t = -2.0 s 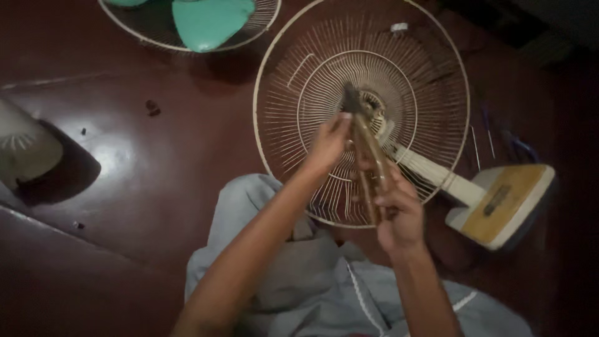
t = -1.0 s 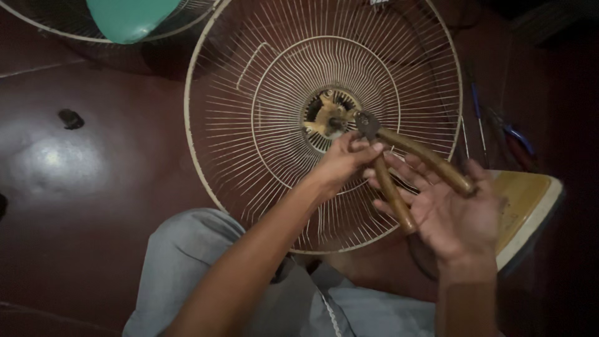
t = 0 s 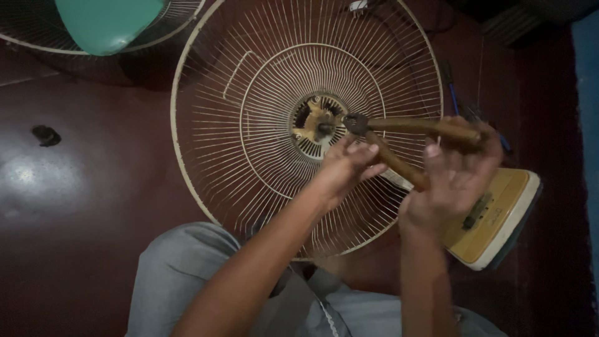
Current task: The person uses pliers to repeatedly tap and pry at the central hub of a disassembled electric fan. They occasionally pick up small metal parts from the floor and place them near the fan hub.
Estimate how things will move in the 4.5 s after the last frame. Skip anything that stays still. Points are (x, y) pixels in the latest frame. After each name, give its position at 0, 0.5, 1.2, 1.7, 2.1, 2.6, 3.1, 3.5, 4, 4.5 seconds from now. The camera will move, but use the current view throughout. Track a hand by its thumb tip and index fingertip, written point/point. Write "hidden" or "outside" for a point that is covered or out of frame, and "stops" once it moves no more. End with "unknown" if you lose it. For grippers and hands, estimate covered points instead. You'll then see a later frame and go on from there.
pliers with brownish-yellow handles: (398, 142) (412, 136) (408, 129) (369, 153) (365, 155) (375, 163) (392, 171) (399, 167) (400, 164) (401, 160)
left hand: (374, 147)/(373, 133) (390, 160)/(382, 137) (370, 125)/(390, 136) (377, 150)/(386, 162) (373, 175)/(385, 162) (395, 163)/(372, 161) (386, 159)/(387, 154) (387, 179)/(384, 149) (390, 174)/(384, 146) (392, 170)/(387, 148)
right hand: (429, 148)/(477, 125) (467, 134)/(499, 109) (440, 140)/(452, 99) (388, 211)/(368, 200) (374, 240)/(365, 223) (373, 218)/(380, 197) (422, 206)/(412, 193) (437, 180)/(423, 179) (449, 174)/(404, 157) (444, 165)/(414, 169)

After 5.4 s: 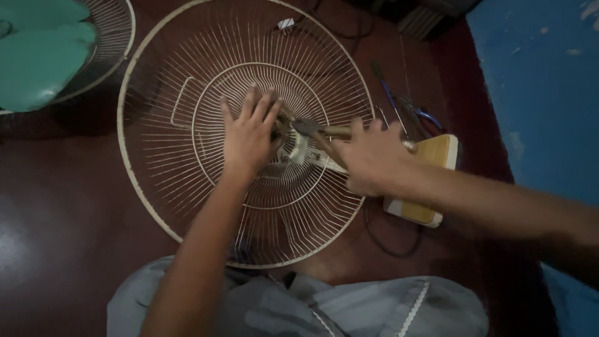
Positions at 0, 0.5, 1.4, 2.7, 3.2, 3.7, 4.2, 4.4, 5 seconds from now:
pliers with brownish-yellow handles: (332, 139) (325, 143) (309, 167) (328, 158) (341, 140) (334, 127) (330, 148) (329, 151) (329, 166)
right hand: (358, 169)/(327, 132) (357, 167)/(344, 150) (332, 194)/(307, 167) (364, 155)/(322, 145) (371, 118)/(350, 137) (344, 116)/(336, 128) (343, 177)/(331, 160) (352, 175)/(344, 167) (355, 166)/(321, 160)

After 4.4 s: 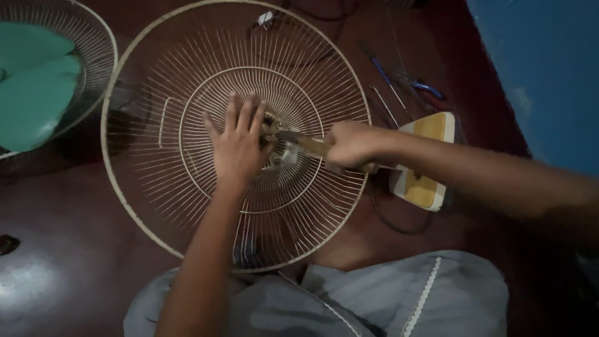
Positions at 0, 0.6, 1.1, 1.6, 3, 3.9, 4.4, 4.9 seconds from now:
pliers with brownish-yellow handles: (316, 147) (318, 162) (321, 144) (328, 147) (322, 157) (328, 158) (324, 166) (319, 158)
right hand: (342, 168)/(335, 160) (342, 159)/(311, 156) (335, 134)/(324, 143) (334, 173)/(335, 150) (348, 148)/(321, 154) (351, 183)/(342, 178) (353, 175)/(321, 160) (347, 154)/(314, 153)

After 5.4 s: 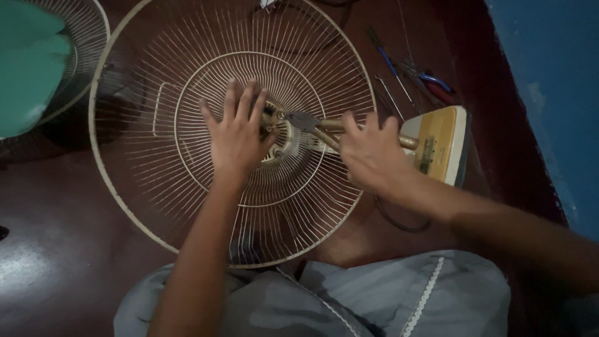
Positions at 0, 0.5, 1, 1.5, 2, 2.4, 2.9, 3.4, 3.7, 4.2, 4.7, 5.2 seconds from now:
pliers with brownish-yellow handles: (332, 132) (328, 162) (328, 141) (336, 131) (328, 165) (325, 154) (322, 136) (334, 139) (332, 161) (334, 163) (324, 157) (322, 152)
left hand: (279, 133)/(263, 89) (280, 132)/(263, 88) (279, 135)/(263, 90) (280, 131)/(264, 88) (280, 132)/(264, 89) (280, 134)/(264, 87) (280, 134)/(263, 89) (278, 130)/(261, 88) (278, 130)/(278, 103) (278, 129)/(279, 109) (277, 133)/(266, 106) (276, 134)/(265, 107)
right hand: (367, 156)/(358, 133) (357, 176)/(326, 159) (338, 148)/(328, 149) (351, 146)/(353, 128) (351, 187)/(328, 170) (353, 162)/(325, 150) (340, 160)/(341, 157) (359, 171)/(354, 154) (339, 189)/(335, 178) (348, 186)/(339, 179) (345, 173)/(325, 160) (331, 166)/(319, 160)

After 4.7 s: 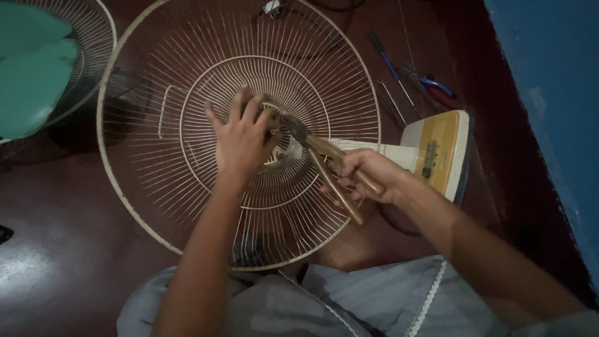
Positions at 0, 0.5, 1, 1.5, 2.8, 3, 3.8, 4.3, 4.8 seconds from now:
pliers with brownish-yellow handles: (326, 160) (323, 155) (325, 151) (323, 181) (316, 176) stops
right hand: (346, 176)/(326, 163) (332, 169)/(321, 163) (346, 182)/(343, 164) (339, 211)/(313, 179) (326, 208)/(320, 198) stops

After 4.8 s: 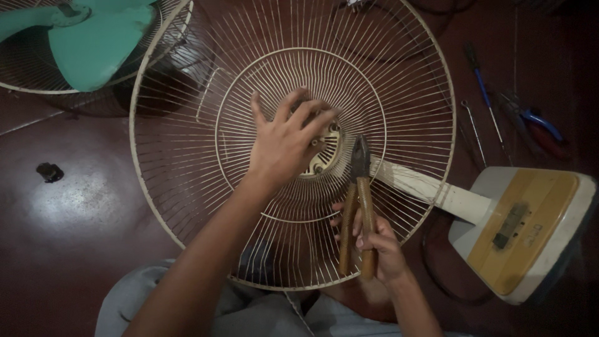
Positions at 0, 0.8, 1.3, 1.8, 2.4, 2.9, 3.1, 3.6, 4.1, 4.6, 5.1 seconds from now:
pliers with brownish-yellow handles: (358, 201) (359, 201) (359, 201) (359, 201) (359, 200) (359, 200) (360, 200) (359, 196) (372, 200) (366, 200) (307, 187)
left hand: (327, 142)/(335, 109) (325, 142)/(327, 116) (326, 143)/(327, 117) (327, 144)/(334, 119) (326, 143)/(328, 122) (323, 146)/(329, 114) (324, 146)/(331, 112) (348, 199)/(350, 188) (336, 206)/(347, 198) (336, 202)/(342, 190) (43, 268)/(36, 261)
right hand: (363, 244)/(356, 231) (361, 244)/(357, 232) (361, 243)/(356, 231) (361, 243)/(356, 231) (360, 243)/(356, 231) (362, 243)/(357, 232) (362, 243)/(358, 231) (363, 230)/(357, 212) (373, 227)/(371, 218) (367, 223)/(365, 215) (313, 214)/(308, 204)

